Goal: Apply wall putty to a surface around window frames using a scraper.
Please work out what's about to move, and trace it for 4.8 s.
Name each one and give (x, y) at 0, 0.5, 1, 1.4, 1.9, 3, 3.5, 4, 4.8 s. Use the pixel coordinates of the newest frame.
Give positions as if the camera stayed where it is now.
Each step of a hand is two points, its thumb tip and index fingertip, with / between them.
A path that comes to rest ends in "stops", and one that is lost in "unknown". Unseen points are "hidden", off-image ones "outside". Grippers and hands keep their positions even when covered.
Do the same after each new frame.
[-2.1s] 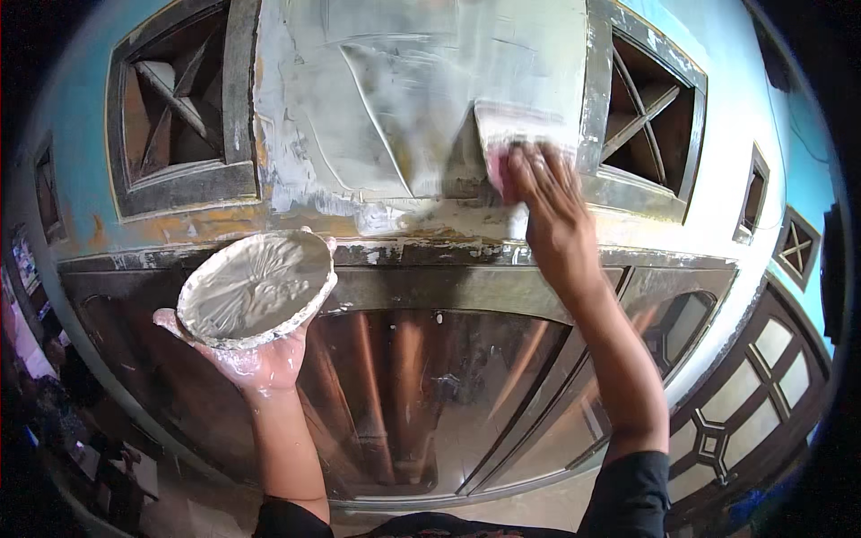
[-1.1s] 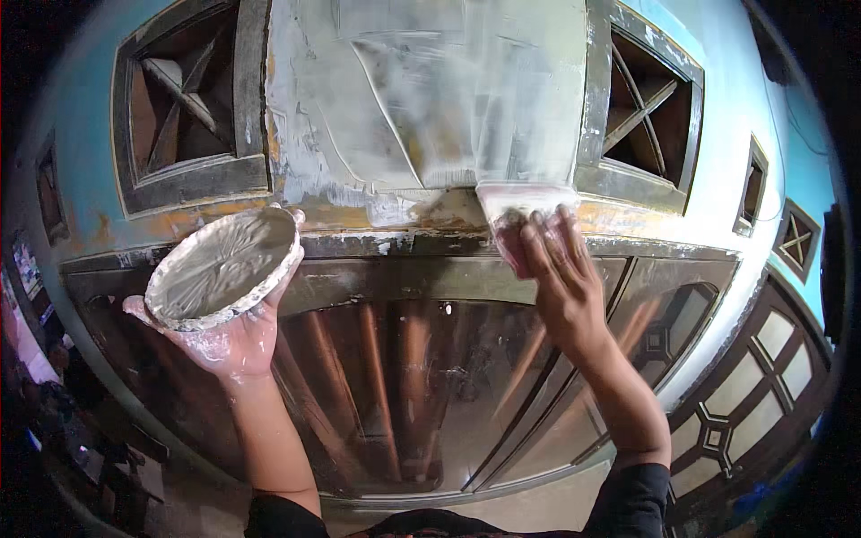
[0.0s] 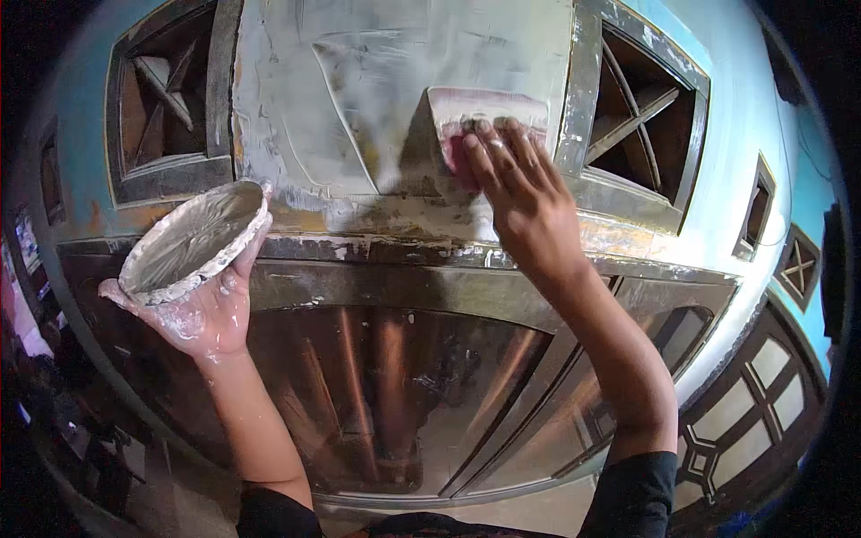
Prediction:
round dish of gray putty: (194, 243) (198, 248) (187, 237) (202, 239) (195, 240) (208, 234) (210, 240) (211, 246) (216, 243)
pink plastic putty scraper: (487, 129) (520, 61) (465, 240) (506, 51) (477, 129) (507, 158) (523, 85) (511, 251) (487, 86)
left hand: (107, 291)/(192, 196) (108, 298)/(199, 195) (100, 281)/(188, 183) (110, 292)/(179, 186) (107, 286)/(182, 186) (115, 272)/(198, 183) unknown
right hand: (498, 181)/(472, 133) (540, 124)/(510, 70) (496, 281)/(467, 231) (525, 101)/(489, 53) (509, 193)/(479, 132) (528, 207)/(500, 165) (545, 153)/(519, 91) (527, 298)/(511, 252) (511, 135)/(476, 83)

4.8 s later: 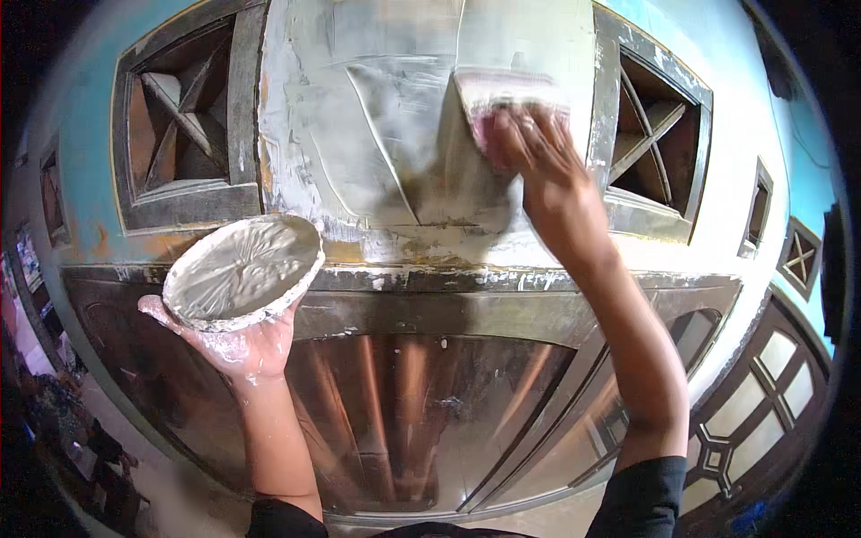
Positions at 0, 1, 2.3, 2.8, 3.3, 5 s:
round dish of gray putty: (243, 272) (239, 277) (235, 284) (237, 266) (246, 252) (268, 276)
pink plastic putty scraper: (510, 112) (468, 245) (543, 161) (563, 152) (518, 290) (531, 208)
left hand: (144, 308)/(219, 224) (144, 314)/(216, 230) (143, 322)/(219, 231) (137, 313)/(212, 215) (142, 292)/(222, 202) (164, 304)/(244, 221)
right hand: (532, 160)/(500, 110) (495, 297)/(464, 247) (567, 211)/(538, 168) (587, 210)/(563, 163) (536, 330)/(517, 289) (547, 270)/(528, 224)

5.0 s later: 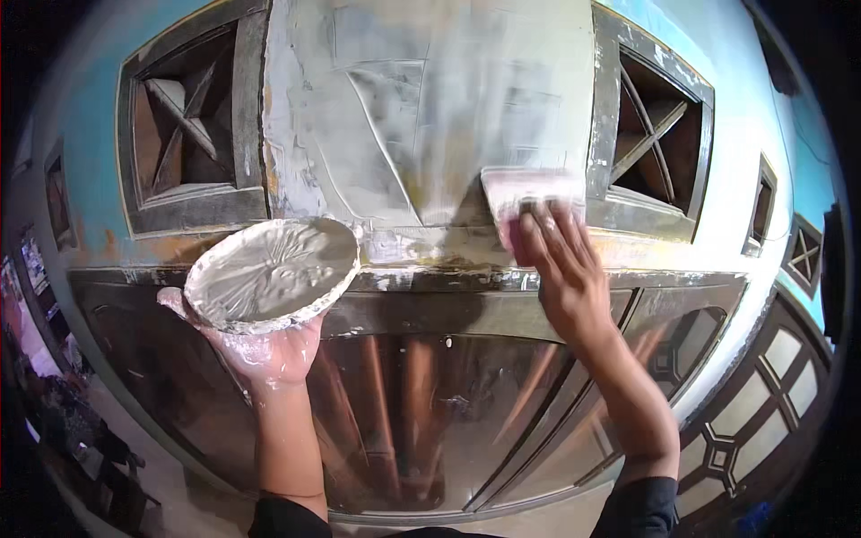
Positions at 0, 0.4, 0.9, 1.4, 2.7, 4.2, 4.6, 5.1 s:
round dish of gray putty: (272, 276) (295, 280) (327, 290) (337, 297) hidden (307, 311) (305, 309) (313, 306)
pink plastic putty scraper: (533, 207) (488, 253) (398, 280) (395, 283) (407, 332) (661, 26) outside (532, 68)
left hand: (169, 304)/(248, 222) (186, 305)/(262, 227) (215, 304)/(307, 235) (222, 308)/(315, 236) unknown
right hand: (550, 269)/(530, 223) (534, 301)/(513, 257) (484, 279)/(422, 267) (470, 276)/(419, 271) (463, 320)/(421, 317) (681, 58)/(680, 40) (596, 10)/outside (556, 103)/(529, 63)

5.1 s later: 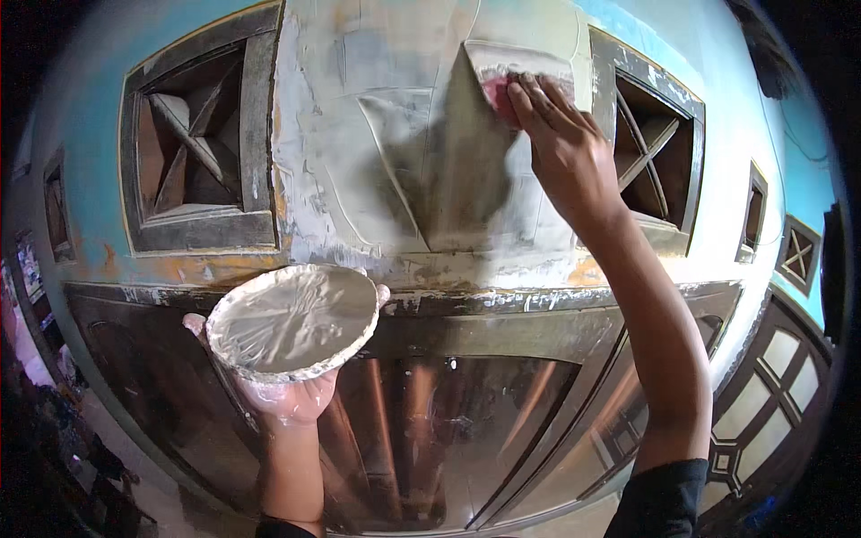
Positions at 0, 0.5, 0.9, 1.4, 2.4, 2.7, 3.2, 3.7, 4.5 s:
pink plastic putty scraper: (518, 81) (500, 102) (542, 37) (544, 82) (475, 83) (470, 219) (468, 135) (528, 69) (573, 121)
right hand: (543, 115)/(515, 76) (532, 149)/(500, 108) (560, 82)/(529, 49) (573, 133)/(537, 97) (480, 134)/(453, 91) (489, 282)/(465, 242) (483, 185)/(453, 147) (552, 109)/(516, 80) (584, 162)/(564, 129)

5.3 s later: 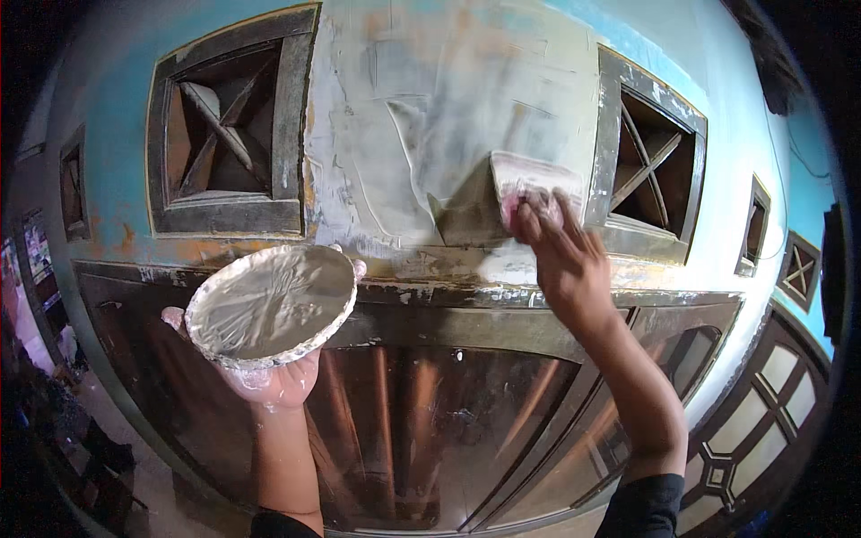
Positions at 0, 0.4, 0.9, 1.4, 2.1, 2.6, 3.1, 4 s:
pink plastic putty scraper: (535, 192) (487, 194) (455, 169) (488, 68) (457, 29) (443, 258) (492, 131) (506, 251)
right hand: (548, 241)/(525, 210) (527, 245)/(490, 209) (468, 226)/(438, 185) (512, 115)/(467, 81) (478, 49)/(438, 29) (463, 309)/(438, 282) (500, 189)/(481, 152) (523, 321)/(508, 285)

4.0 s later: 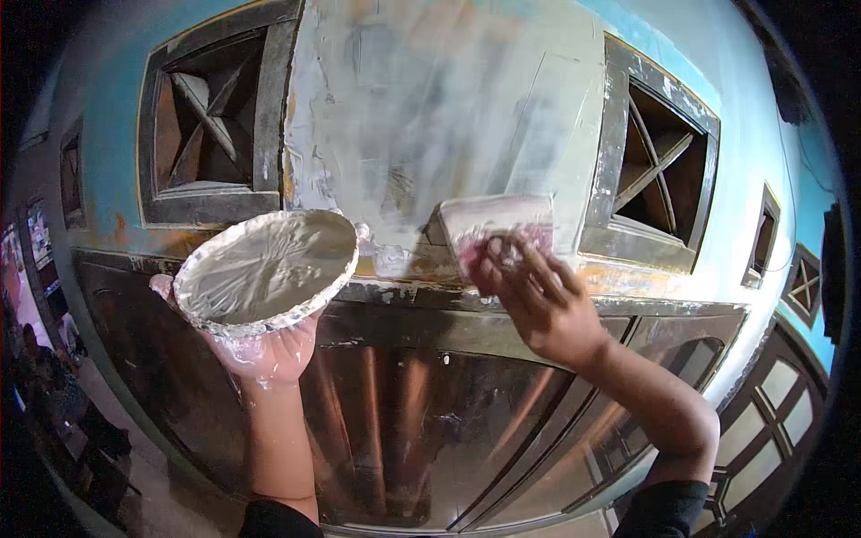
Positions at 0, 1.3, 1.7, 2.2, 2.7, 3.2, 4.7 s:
pink plastic putty scraper: (496, 237) (557, 92) (503, 260) (541, 170) (515, 122) (495, 255) (507, 269)
right hand: (510, 310)/(495, 272) (573, 138)/(543, 100) (530, 331)/(507, 288) (566, 221)/(540, 182) (560, 167)/(528, 130) (515, 312)/(492, 276) (520, 324)/(505, 287)

